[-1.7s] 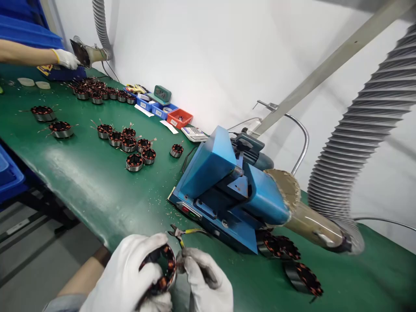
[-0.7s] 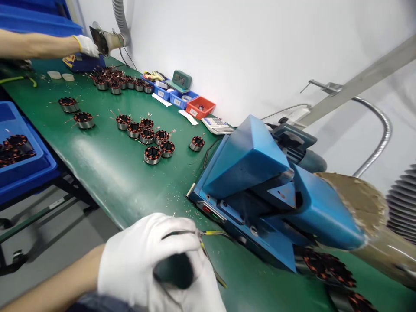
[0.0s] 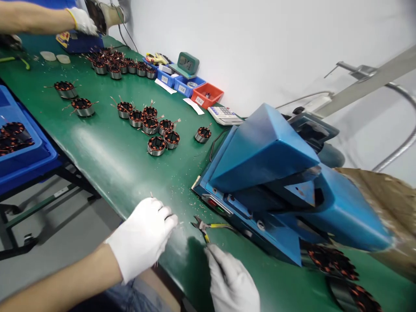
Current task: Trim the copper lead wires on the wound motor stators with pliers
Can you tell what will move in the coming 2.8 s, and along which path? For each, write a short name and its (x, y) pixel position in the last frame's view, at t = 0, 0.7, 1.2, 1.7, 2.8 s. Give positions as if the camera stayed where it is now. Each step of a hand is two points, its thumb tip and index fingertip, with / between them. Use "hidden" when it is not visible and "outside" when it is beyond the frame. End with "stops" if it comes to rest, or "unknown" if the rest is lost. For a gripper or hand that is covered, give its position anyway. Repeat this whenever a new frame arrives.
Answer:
left hand: (171, 231)/(178, 224) (172, 229)/(172, 237) (173, 226)/(169, 233) (174, 224)/(170, 232) (170, 238)/(167, 236)
right hand: (204, 255)/(198, 246) (179, 235)/(177, 227) (182, 239)/(184, 228) (180, 241)/(183, 227) (178, 232)/(183, 255)

